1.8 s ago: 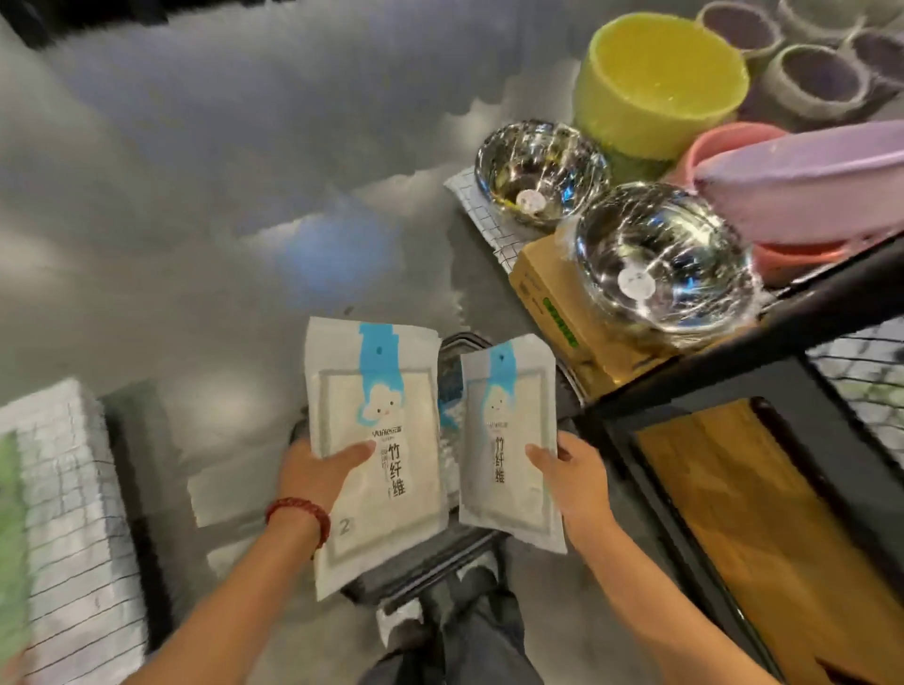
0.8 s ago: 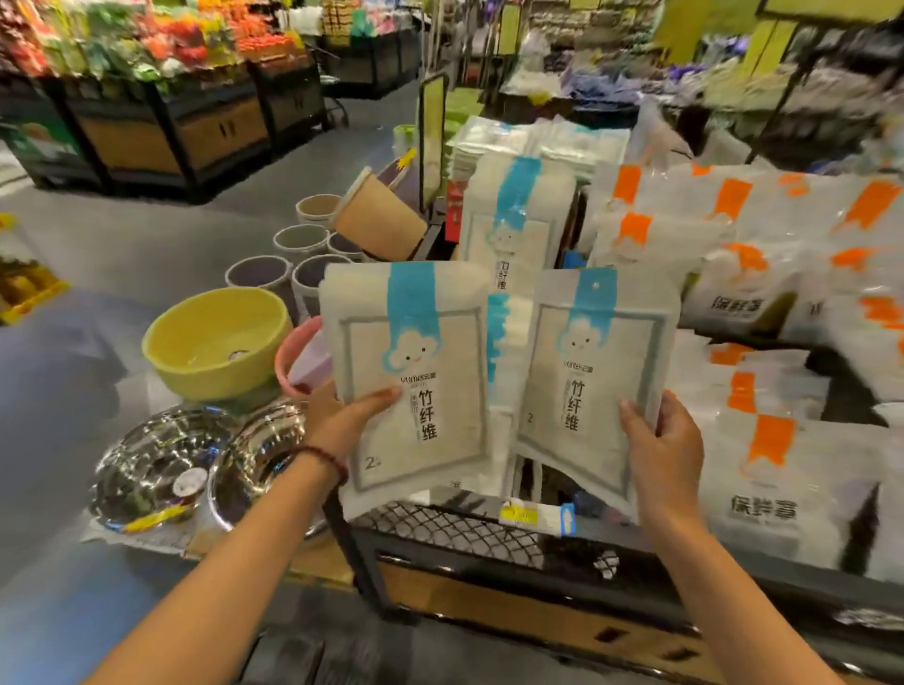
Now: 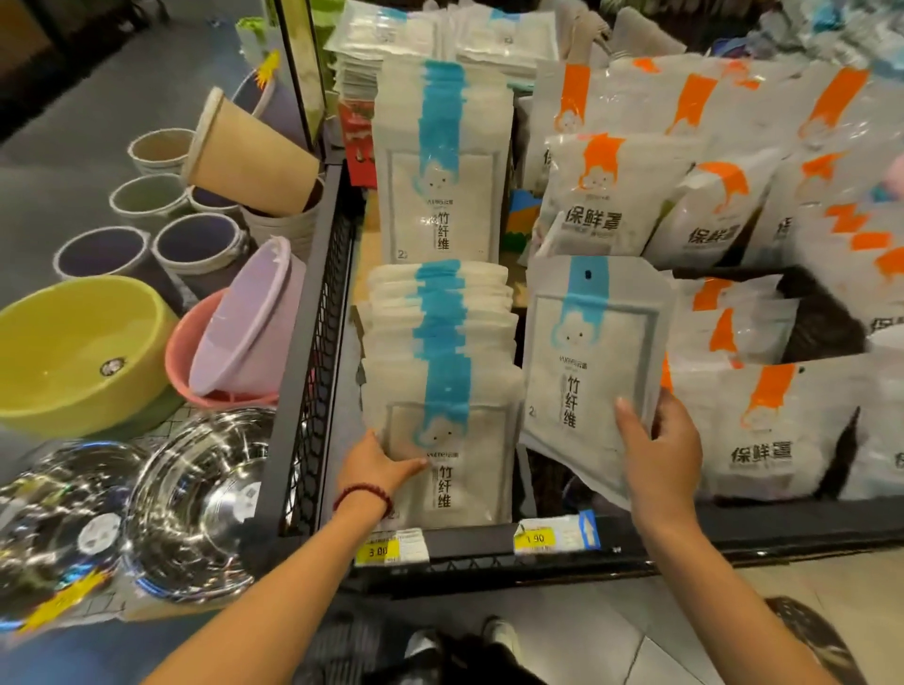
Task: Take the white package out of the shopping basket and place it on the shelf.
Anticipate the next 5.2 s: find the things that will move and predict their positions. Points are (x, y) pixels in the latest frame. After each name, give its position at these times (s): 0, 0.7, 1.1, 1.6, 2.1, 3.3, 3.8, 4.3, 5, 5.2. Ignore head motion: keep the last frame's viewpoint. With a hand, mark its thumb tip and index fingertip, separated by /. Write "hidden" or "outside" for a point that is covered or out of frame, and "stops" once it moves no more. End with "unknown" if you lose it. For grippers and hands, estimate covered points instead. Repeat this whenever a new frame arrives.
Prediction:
bunch of white packages with blue stripe: (444, 445) (429, 507) hidden hidden hidden hidden hidden hidden hidden hidden
white package with blue stripe: (590, 374) (446, 411) (432, 466) (444, 475) hidden hidden hidden hidden hidden hidden
left hand: (431, 458)/(398, 442) (302, 448)/(280, 439) (299, 447)/(278, 441) (232, 639)/(198, 618) outside outside outside outside outside outside
right hand: (619, 396)/(621, 384) (487, 425)/(491, 402) (474, 470)/(496, 481) (441, 573)/(434, 570) outside outside outside outside outside outside

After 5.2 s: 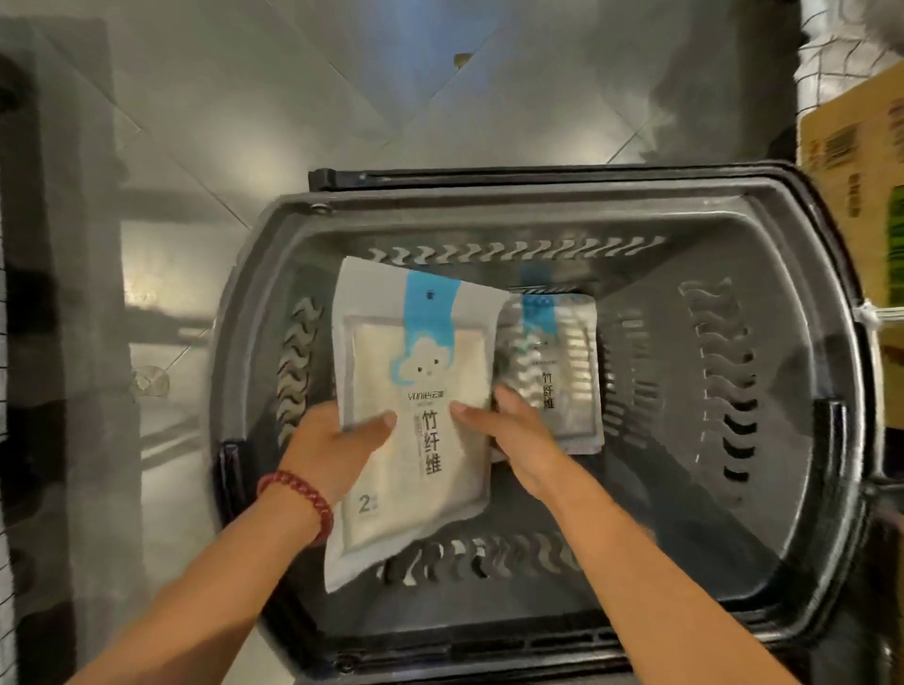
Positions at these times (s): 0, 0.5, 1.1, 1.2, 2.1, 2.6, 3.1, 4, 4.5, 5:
bunch of white packages with blue stripe: (417, 417) (358, 426) (405, 403) (407, 409) (428, 395) (421, 398) (417, 401) (421, 406) (434, 429) hidden
white package with blue stripe: (551, 370) (551, 370) (539, 378) (533, 384) hidden hidden hidden hidden hidden hidden
white package with blue stripe: hidden hidden hidden hidden (545, 377) (544, 392) (534, 404) hidden hidden hidden
white package with blue stripe: hidden hidden hidden hidden hidden hidden hidden (540, 385) (555, 435) hidden
left hand: (393, 416)/(401, 402) (356, 428)/(360, 406) (401, 406)/(403, 386) (400, 410)/(403, 390) (423, 405)/(415, 387) (414, 406)/(409, 380) (433, 403)/(434, 391) (416, 404)/(405, 385) (432, 427)/(415, 401) unknown
right hand: (454, 406)/(457, 386) (479, 408)/(484, 393) (542, 405)/(603, 382) (553, 398)/(597, 390) (527, 377)/(545, 369) (560, 404)/(585, 400) (582, 403)/(588, 386) (556, 399)/(582, 393) (566, 459)/(564, 431) unknown

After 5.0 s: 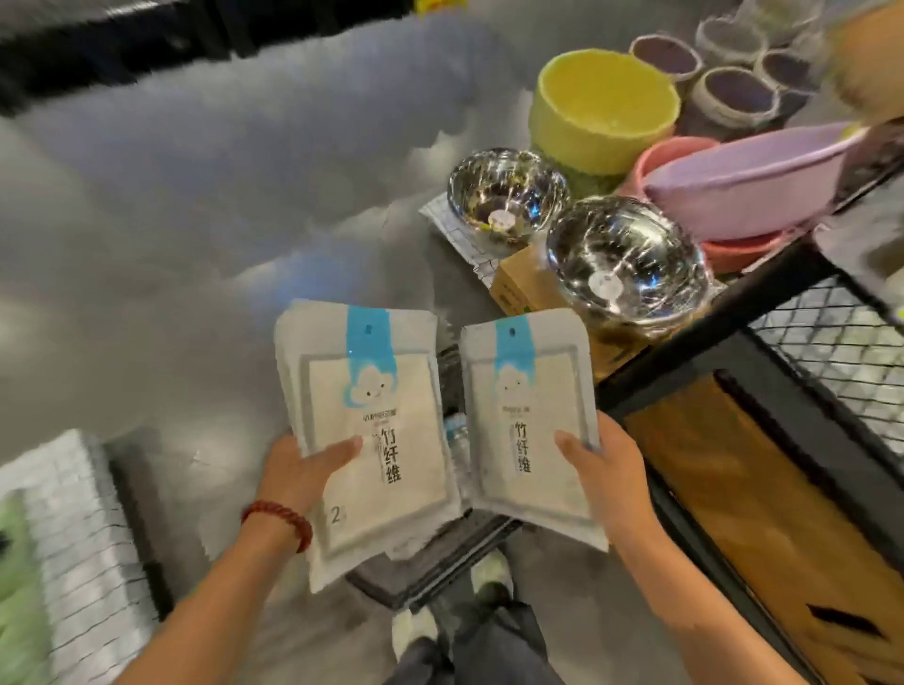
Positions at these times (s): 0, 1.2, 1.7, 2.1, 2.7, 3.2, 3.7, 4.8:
bunch of white packages with blue stripe: (370, 438) outside outside outside outside hidden hidden hidden
white package with blue stripe: (531, 427) outside outside outside outside outside outside outside
left hand: (362, 445)/(349, 426) outside outside outside outside outside outside outside
right hand: (560, 432)/(554, 409) outside outside outside outside outside outside outside

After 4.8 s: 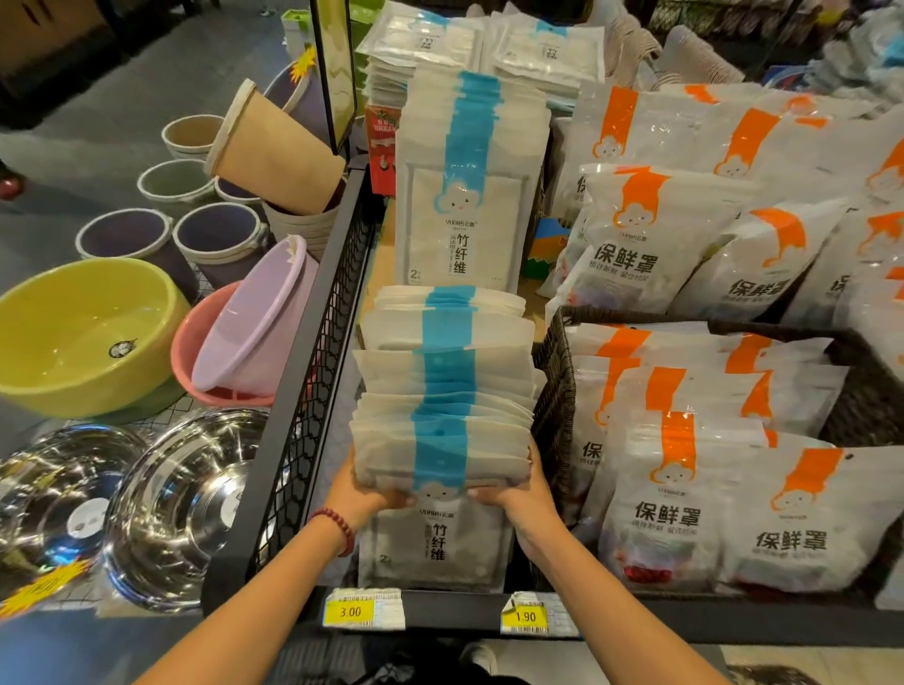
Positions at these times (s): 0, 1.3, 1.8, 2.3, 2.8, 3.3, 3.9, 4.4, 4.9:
white package with blue stripe: (441, 501) (440, 504) (444, 489) (443, 505) (459, 522) hidden hidden hidden hidden
left hand: (409, 505)/(381, 456) (414, 517)/(396, 461) (421, 489)/(401, 447) (406, 507)/(385, 438) (358, 598)/(323, 542) outside outside outside outside
right hand: (471, 501)/(506, 430) (472, 522)/(510, 442) (495, 484)/(505, 442) (478, 506)/(515, 436) (502, 596)/(500, 540) outside outside outside outside

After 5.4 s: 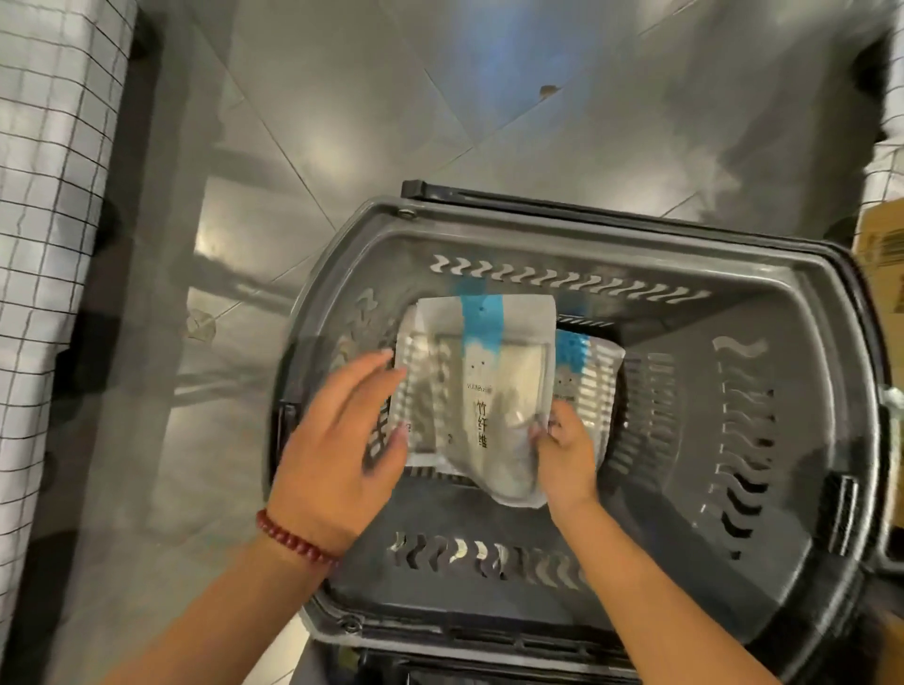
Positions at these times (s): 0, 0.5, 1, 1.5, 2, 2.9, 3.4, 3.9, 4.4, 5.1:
bunch of white packages with blue stripe: (487, 395) (439, 429) (388, 410) (399, 406) (423, 414) (394, 405) (417, 405) (439, 387) (427, 390) (520, 398)
white package with blue stripe: hidden hidden (459, 384) (514, 396) hidden hidden hidden hidden hidden hidden
white package with blue stripe: hidden hidden hidden hidden (503, 355) (474, 384) (503, 404) hidden hidden hidden
white package with blue stripe: (586, 395) (586, 395) (586, 395) (586, 395) (586, 395) (586, 395) (586, 395) (586, 395) (540, 399) (690, 450)
left hand: (408, 416)/(395, 355) (435, 432)/(426, 415) (382, 415)/(379, 400) (389, 410)/(384, 396) (417, 412)/(409, 401) (392, 406)/(381, 387) (439, 393)/(436, 391) (443, 400)/(433, 382) (431, 403)/(419, 385) (506, 416)/(499, 375)
right hand: (536, 434)/(525, 424) (490, 438)/(479, 413) (476, 416)/(493, 399) (555, 411)/(556, 399) (467, 405)/(468, 399) (497, 403)/(512, 405) (555, 401)/(558, 379) (562, 412)/(587, 410) (562, 419)/(595, 421) (729, 490)/(724, 485)

